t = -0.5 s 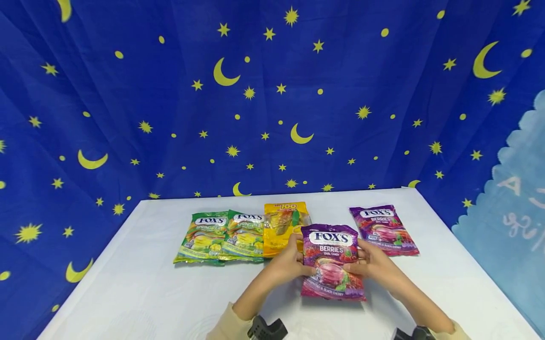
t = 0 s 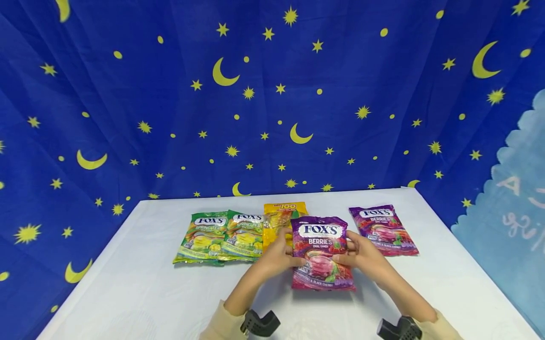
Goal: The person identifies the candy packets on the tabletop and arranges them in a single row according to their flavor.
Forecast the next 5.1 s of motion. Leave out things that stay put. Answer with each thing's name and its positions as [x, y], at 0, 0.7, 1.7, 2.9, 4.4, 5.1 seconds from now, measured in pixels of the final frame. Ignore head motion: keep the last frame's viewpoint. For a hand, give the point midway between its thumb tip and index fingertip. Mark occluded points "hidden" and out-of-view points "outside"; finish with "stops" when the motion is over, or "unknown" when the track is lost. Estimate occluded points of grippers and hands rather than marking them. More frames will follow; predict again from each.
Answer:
purple Fox's Berries candy packet: [322, 253] [321, 258] [332, 244] [330, 226] [332, 229] [325, 223]
left hand: [299, 246] [302, 258] [309, 248] [312, 231] [322, 238] [356, 227]
right hand: [338, 244] [329, 250] [347, 238] [349, 222] [344, 230] [366, 223]

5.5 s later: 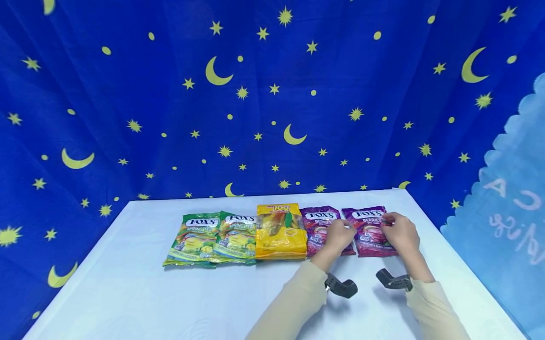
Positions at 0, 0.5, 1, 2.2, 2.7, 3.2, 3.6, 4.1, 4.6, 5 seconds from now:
purple Fox's Berries candy packet: [372, 230] [375, 233] [376, 237] [350, 234] [332, 234] [327, 232] [328, 233] [331, 234] [345, 233] [357, 233]
left hand: [353, 228] [354, 229] [358, 234] [329, 227] [310, 228] [304, 226] [304, 227] [309, 231] [326, 231] [335, 229]

